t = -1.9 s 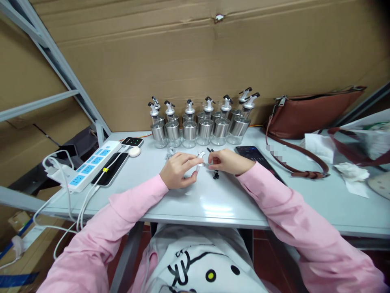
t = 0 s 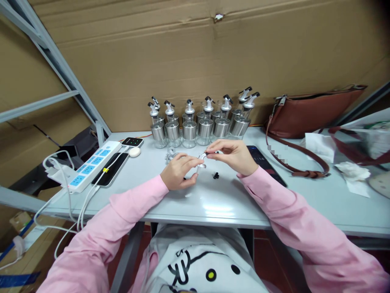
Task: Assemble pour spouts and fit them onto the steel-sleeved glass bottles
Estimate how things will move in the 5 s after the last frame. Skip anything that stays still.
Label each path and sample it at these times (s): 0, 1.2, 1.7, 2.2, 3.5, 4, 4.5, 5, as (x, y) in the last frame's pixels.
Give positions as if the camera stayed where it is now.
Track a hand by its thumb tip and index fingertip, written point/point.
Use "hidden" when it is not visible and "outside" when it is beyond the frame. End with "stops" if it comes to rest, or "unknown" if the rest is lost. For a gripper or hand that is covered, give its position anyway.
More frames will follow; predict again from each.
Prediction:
black ribbed stopper: hidden hidden hidden (175, 167) (196, 167) (190, 158) (190, 157) (192, 161)
left hand: (196, 173)/(205, 164) (196, 174)/(207, 164) (189, 168)/(200, 158) (174, 170)/(181, 169) (199, 171)/(194, 166) (193, 162)/(190, 156) (192, 162)/(190, 154) (193, 164)/(191, 157)
right hand: (207, 158)/(207, 154) (210, 154)/(201, 158) (204, 159)/(198, 157) (207, 153)/(202, 153) (208, 153)/(202, 154) (208, 153)/(203, 153) (206, 152)/(200, 155) (204, 161)/(196, 161)

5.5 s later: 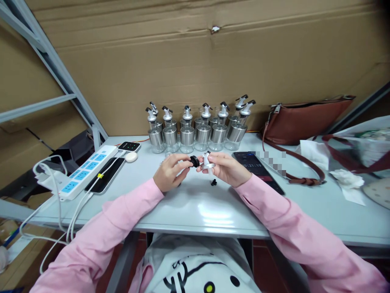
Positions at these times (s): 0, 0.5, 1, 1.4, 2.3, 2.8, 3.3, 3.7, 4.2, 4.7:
silver pour spout body: (207, 162) (204, 167) (208, 165) (208, 152) (218, 191) (211, 162) (209, 161) (207, 165) (205, 169) (201, 168)
small black spout tip: (209, 152) (206, 156) (208, 155) (217, 147) (205, 182) stops
black ribbed stopper: (194, 162) (193, 164) (196, 165) (197, 168) (195, 166) (196, 166) (197, 166) (199, 169) (197, 172) (197, 176)
left hand: (187, 169)/(192, 165) (186, 166)/(189, 165) (191, 169)/(192, 167) (191, 171)/(191, 170) (190, 170)/(191, 170) (190, 170)/(191, 169) (191, 170)/(193, 170) (191, 171)/(194, 171) (190, 173)/(191, 176) (190, 178)/(204, 171)
right hand: (207, 157)/(203, 162) (204, 164)/(202, 167) (207, 161)/(204, 164) (209, 154)/(207, 153) (217, 186)/(218, 179) (214, 164)/(213, 162) (213, 160)/(205, 156) (208, 166)/(203, 162) (202, 168)/(201, 166) (201, 171)/(199, 166)

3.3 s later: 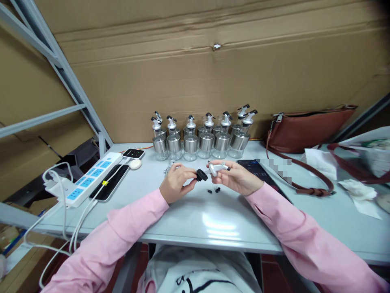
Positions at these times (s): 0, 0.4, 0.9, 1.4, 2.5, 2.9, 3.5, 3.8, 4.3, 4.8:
silver pour spout body: (213, 170) (211, 174) (209, 178) (205, 177) (200, 172) (199, 168) (196, 166) (197, 167) (197, 170) (199, 171)
small black spout tip: (210, 191) (210, 191) (210, 191) (210, 191) (204, 168) (201, 159) (198, 157) (198, 158) (199, 162) (200, 163)
black ribbed stopper: (201, 175) (203, 178) (201, 181) (201, 185) (198, 181) (196, 176) (196, 174) (197, 175) stops
left hand: (195, 179)/(197, 179) (195, 180)/(198, 180) (194, 181)/(195, 185) (194, 186)/(208, 180) (192, 182)/(202, 173) (192, 180)/(198, 167) (193, 179)/(196, 166) (194, 181)/(196, 167) (194, 182)/(197, 171) (196, 183)/(199, 173)
right hand: (217, 170)/(209, 165) (212, 175)/(206, 171) (206, 177)/(205, 174) (205, 180)/(202, 175) (208, 183)/(213, 189) (201, 181)/(198, 167) (199, 180)/(195, 167) (201, 181)/(196, 169) (201, 183)/(196, 174) (203, 183)/(198, 176)

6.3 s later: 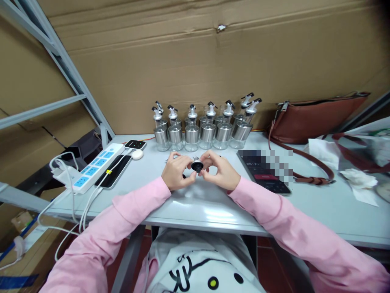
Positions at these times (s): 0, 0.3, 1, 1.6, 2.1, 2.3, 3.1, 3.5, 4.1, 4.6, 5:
silver pour spout body: (197, 161) (196, 165) (196, 170) (199, 169) (201, 158) stops
black spout lever: hidden hidden hidden hidden hidden hidden hidden (217, 160) (216, 164) (206, 155) (202, 154)
left hand: (194, 172)/(191, 170) (193, 175)/(189, 174) (193, 180)/(187, 178) (195, 179)/(190, 178) (199, 172)/(193, 165) (199, 170)/(195, 162) (198, 169)/(202, 162) (195, 171)/(201, 166) stops
right hand: (202, 173)/(202, 164) (202, 175)/(199, 165) (200, 180)/(202, 172) (203, 181)/(205, 173) (203, 171)/(207, 160) (202, 171)/(206, 161) (215, 164)/(213, 163) (217, 162)/(214, 160) (214, 165)/(211, 165) (207, 155)/(212, 156) (208, 155)/(210, 158)

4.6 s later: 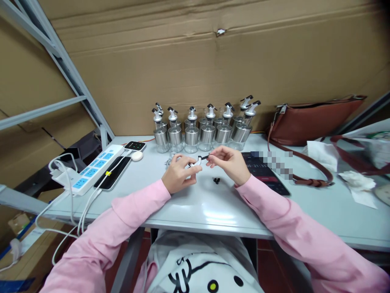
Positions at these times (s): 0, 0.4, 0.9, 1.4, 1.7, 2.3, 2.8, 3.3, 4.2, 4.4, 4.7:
silver pour spout body: (197, 162) (198, 162) (197, 160) (195, 164) (194, 166) (193, 169) (192, 172) (192, 175) (196, 167) (204, 161) (207, 153)
black ribbed stopper: hidden hidden (193, 169) (191, 168) (190, 170) (189, 173) (188, 176) hidden hidden hidden (206, 160)
black spout lever: (205, 157) (202, 156) (203, 155) (202, 157) (200, 160) (199, 162) (197, 165) (198, 169) (202, 161) (211, 154) (213, 144)
left hand: (192, 171)/(200, 170) (193, 171)/(201, 169) (194, 168)/(199, 164) (193, 169)/(198, 156) (191, 171)/(198, 153) (193, 175)/(199, 157) (194, 178)/(197, 161) (194, 180)/(198, 165) (194, 173)/(197, 156) (189, 168)/(198, 161) (187, 174)/(204, 170)
right hand: (207, 157)/(211, 157) (207, 157)/(210, 159) (206, 159)/(208, 162) (205, 161)/(206, 167) (203, 166)/(204, 171) (203, 168)/(204, 174) (201, 171)/(200, 174) (200, 177)/(193, 171) (202, 168)/(200, 164) (209, 159)/(206, 156) (212, 146)/(211, 148)

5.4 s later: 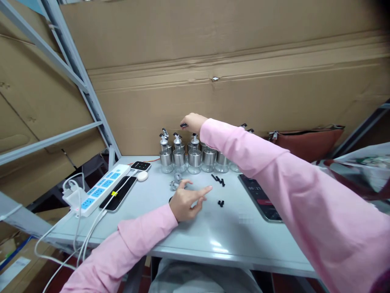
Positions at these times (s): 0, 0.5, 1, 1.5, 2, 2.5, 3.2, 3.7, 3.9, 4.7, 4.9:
silver pour spout body: (184, 125) (187, 108) (190, 88) (241, 131) (215, 172) (224, 172) (209, 169) (208, 171) (207, 174) stops
black spout lever: hidden hidden hidden (244, 130) (218, 173) (228, 163) (212, 158) (213, 162) (212, 166) (212, 168) (209, 169)
steel-sleeved glass bottle: hidden hidden (181, 116) (213, 164) (204, 191) (201, 190) (206, 194) stops
left hand: (197, 200)/(212, 192) (194, 203)/(214, 201) (200, 203)/(189, 213) (195, 187)/(185, 197) (194, 191)/(188, 179) (204, 199)/(203, 182) (211, 207)/(214, 192) stops
right hand: (184, 131)/(183, 130) (181, 137)/(178, 134) (188, 94)/(185, 92) (222, 129)/(225, 130) (206, 174)/(204, 172) (230, 165)/(224, 161) (211, 161)/(207, 156) (212, 165)/(206, 160) (209, 168)/(202, 162) (213, 181)/(204, 163) (238, 172)/(221, 149)

